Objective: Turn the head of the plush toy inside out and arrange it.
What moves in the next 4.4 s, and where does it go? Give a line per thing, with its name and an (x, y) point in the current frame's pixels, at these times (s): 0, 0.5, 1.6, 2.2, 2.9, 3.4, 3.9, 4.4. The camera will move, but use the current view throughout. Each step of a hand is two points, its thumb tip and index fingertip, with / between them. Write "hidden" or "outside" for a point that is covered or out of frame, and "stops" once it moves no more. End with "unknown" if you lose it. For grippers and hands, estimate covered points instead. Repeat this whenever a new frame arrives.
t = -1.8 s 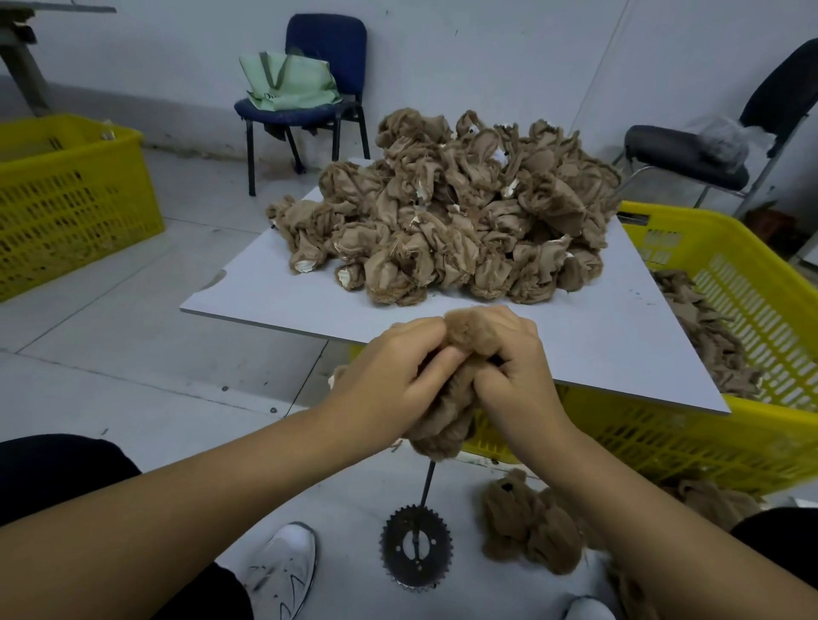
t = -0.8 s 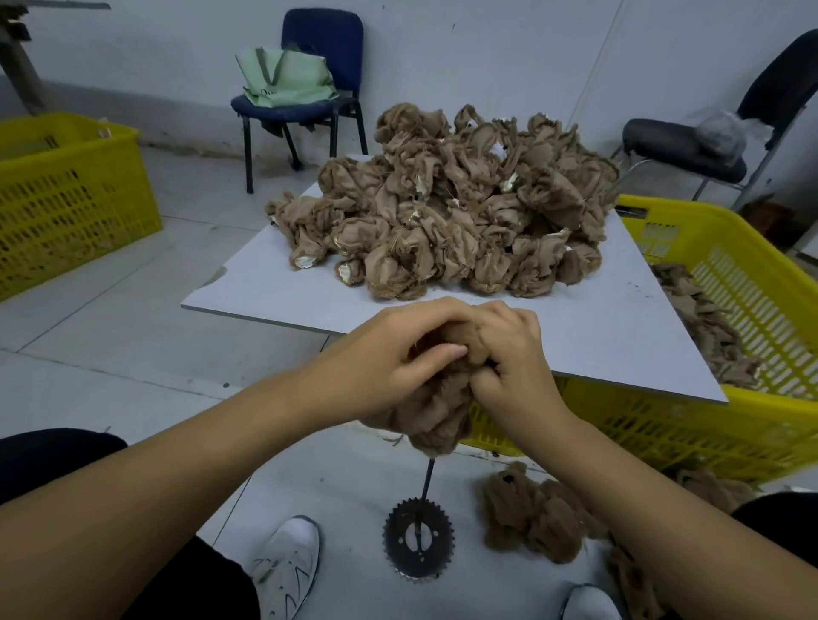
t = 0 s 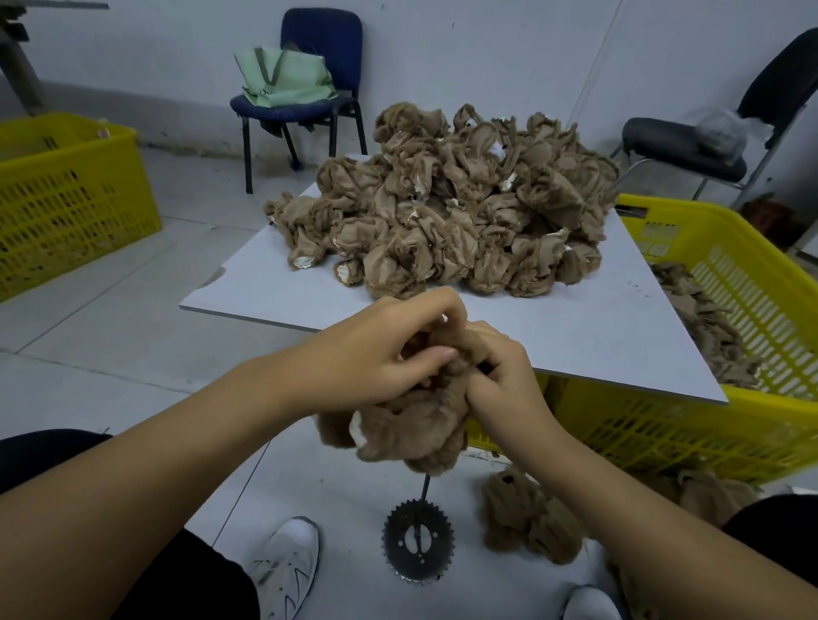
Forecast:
brown plush toy skin, fur side out: (419, 407) (430, 398) (452, 406) (445, 422) (454, 425) (450, 419) (472, 363) (458, 396)
left hand: (453, 346)/(456, 331) (446, 338)/(474, 315) (479, 323)/(476, 322) (465, 338)/(450, 351) (474, 342)/(490, 349) (466, 348)/(481, 341) (467, 398)/(463, 421) (469, 353)/(487, 328)
right hand: (450, 360)/(425, 355) (459, 352)/(445, 350) (470, 355)/(444, 343) (451, 371)/(451, 379) (465, 354)/(435, 341) (464, 368)/(440, 354) (449, 364)/(444, 382) (476, 370)/(449, 319)

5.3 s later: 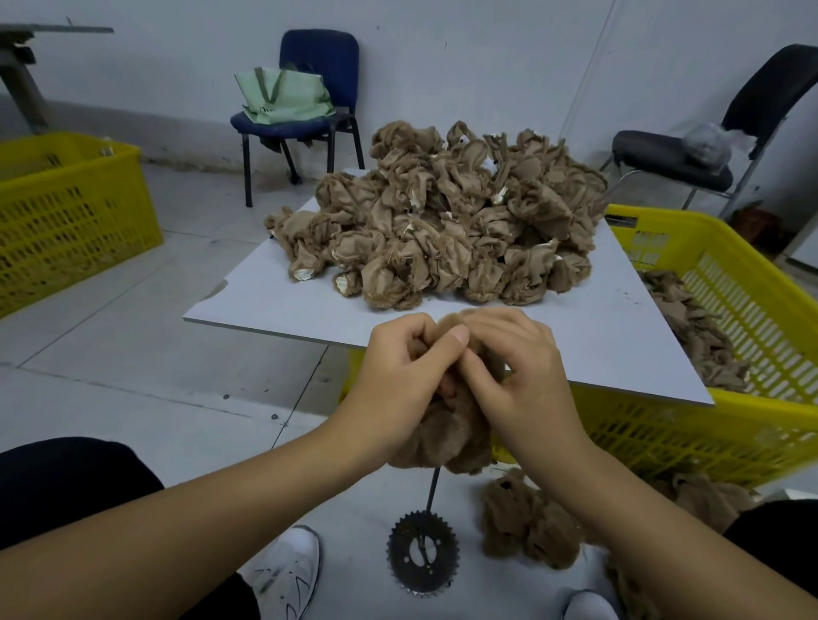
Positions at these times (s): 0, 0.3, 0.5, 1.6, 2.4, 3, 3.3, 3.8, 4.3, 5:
brown plush toy skin, fur side out: (445, 415) (447, 419) (441, 426) (457, 433) (453, 433) (468, 404) (467, 361) (479, 382) (495, 389) (495, 411)
left hand: (457, 325)/(447, 361) (450, 341)/(449, 370) (456, 343)/(449, 371) (488, 342)/(453, 371) (469, 339)/(453, 375) (471, 368)/(467, 354) (466, 324)/(474, 286) (496, 314)/(508, 291) (517, 322)/(521, 299) (519, 329)/(507, 333)
right hand: (455, 342)/(438, 331) (453, 357)/(444, 358) (450, 357)/(435, 351) (478, 353)/(445, 348) (483, 355)/(458, 366) (480, 333)/(473, 356) (482, 293)/(461, 295) (515, 307)/(486, 289) (534, 310)/(506, 291) (530, 310)/(487, 327)

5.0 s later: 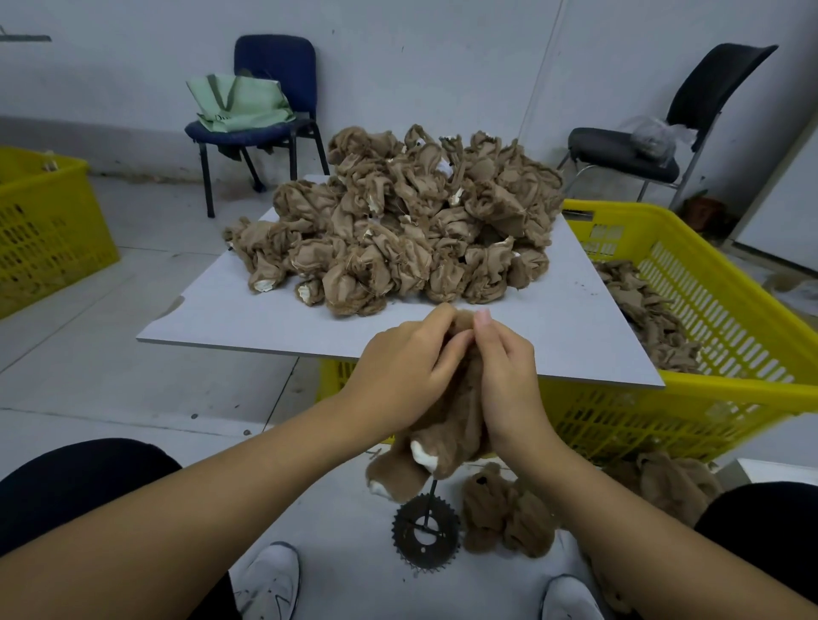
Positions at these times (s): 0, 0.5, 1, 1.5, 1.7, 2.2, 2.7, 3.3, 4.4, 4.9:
brown plush toy skin, fur side out: (450, 412) (443, 407) (450, 414) (456, 412) (453, 413) (451, 428) (445, 425) (436, 413) (430, 421) (425, 408)
left hand: (468, 329)/(459, 334) (447, 331)/(476, 312) (456, 313)/(462, 314) (460, 302)/(465, 308) (460, 306)/(464, 311) (451, 330)/(461, 327) (462, 334)/(471, 324) (463, 315)/(463, 320) (469, 320)/(477, 316) (448, 322)/(457, 318)
right hand: (478, 310)/(439, 329) (470, 317)/(434, 352) (479, 317)/(451, 330) (474, 308)/(446, 315) (479, 308)/(450, 322) (458, 351)/(439, 354) (458, 349)/(439, 330) (455, 347)/(436, 336) (446, 366)/(433, 371) (447, 363)/(432, 375)

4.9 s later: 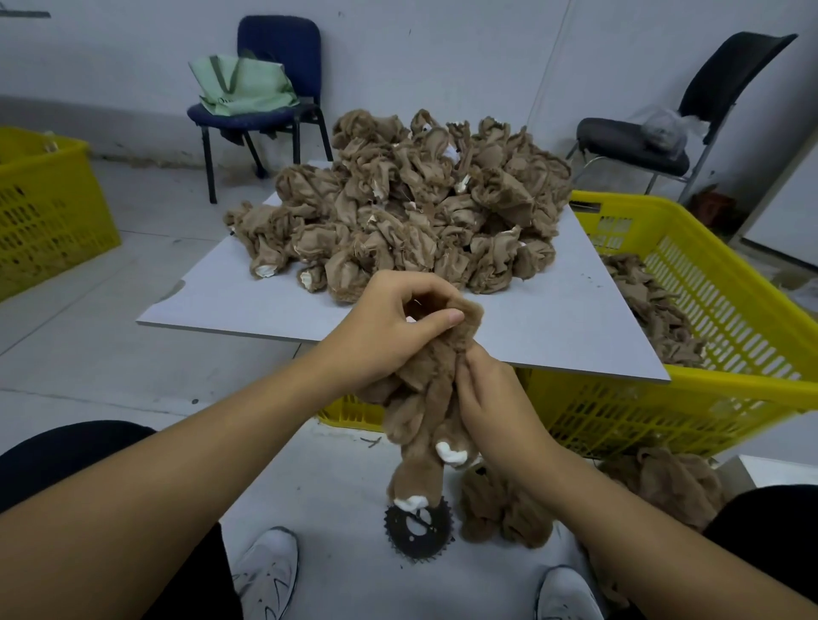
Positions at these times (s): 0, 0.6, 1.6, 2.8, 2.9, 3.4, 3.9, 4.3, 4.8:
brown plush toy skin, fur side out: (428, 396) (434, 412) (433, 415) (425, 419) (424, 407) (410, 423) (426, 410) (429, 400) (443, 410)
left hand: (453, 310)/(463, 305) (458, 321)/(456, 324) (484, 322)/(476, 351) (479, 324)/(456, 340) (474, 300)/(453, 312) (472, 323)/(455, 330) (470, 287)/(457, 320) (470, 301)/(449, 307) (434, 336)/(441, 335)
right hand: (451, 352)/(435, 364) (448, 374)/(441, 395) (446, 368)/(436, 361) (438, 376)/(432, 376) (436, 358)/(432, 353) (424, 389)/(420, 398) (433, 370)/(432, 379) (448, 336)/(434, 325) (440, 326)/(435, 322)

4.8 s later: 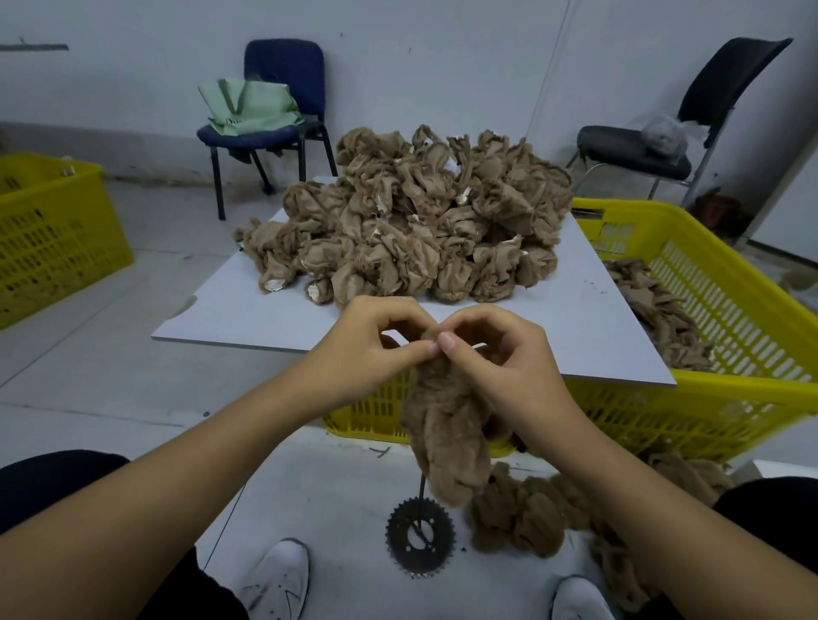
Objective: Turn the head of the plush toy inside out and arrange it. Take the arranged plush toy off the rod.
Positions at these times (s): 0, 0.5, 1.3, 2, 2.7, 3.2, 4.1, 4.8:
brown plush toy skin, fur side out: (447, 415) (454, 361) (446, 326) (473, 278) (461, 302) (462, 290) (447, 531) (447, 531)
inside-out brown plush toy skin: (412, 257) (412, 257) (412, 257) (412, 257) (412, 257) (412, 257) (412, 257) (417, 206)
left hand: (437, 344)/(444, 343) (393, 267)/(407, 272) (411, 277)/(421, 267) (432, 230)/(429, 262) (437, 245)/(453, 246) (436, 242)/(446, 245) (434, 295)/(439, 273) (418, 252)/(420, 238)
right hand: (442, 334)/(437, 330) (467, 306)/(442, 302) (471, 289)/(452, 302) (483, 239)/(460, 255) (464, 297)/(463, 287) (449, 257)/(457, 226) (450, 300)/(449, 279) (427, 278)/(436, 259)

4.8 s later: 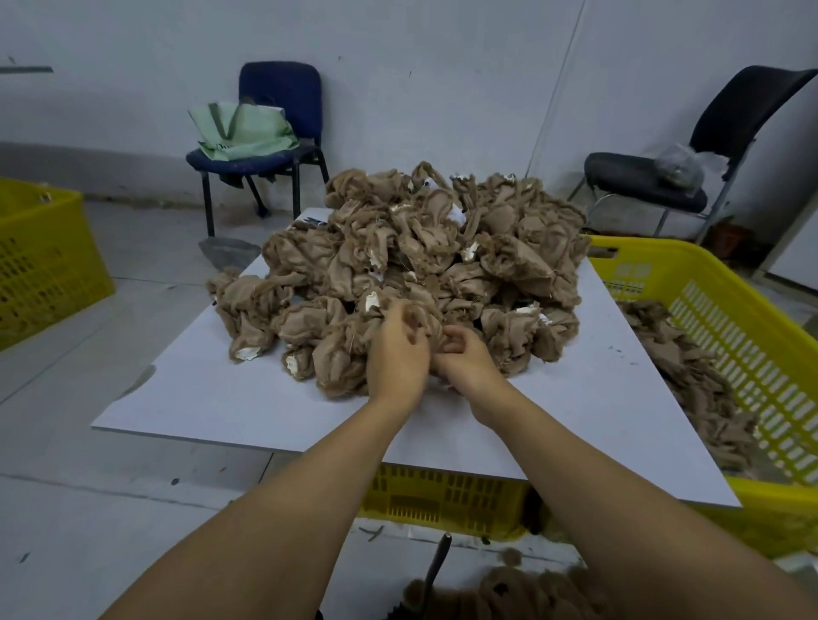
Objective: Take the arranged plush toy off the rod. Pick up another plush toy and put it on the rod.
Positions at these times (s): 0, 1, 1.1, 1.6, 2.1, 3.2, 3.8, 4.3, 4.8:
inside-out brown plush toy skin: (417, 326) (432, 319) (454, 326) (423, 350) (548, 399) (501, 542) outside outside hidden
left hand: (417, 326)/(420, 311) (453, 307)/(429, 279) (457, 316)/(428, 291) (430, 361)/(426, 371) (485, 399)/(477, 346) (445, 430)/(442, 389) (457, 530)/(468, 443) (435, 568)/(428, 564) (448, 507)/(451, 403)
right hand: (428, 357)/(438, 332) (456, 337)/(450, 336) (464, 333)/(466, 345) (457, 331)/(458, 328) (485, 334)/(447, 338) (457, 404)/(451, 369) (421, 492)/(450, 459) (429, 519)/(448, 530) (399, 539)/(410, 493)

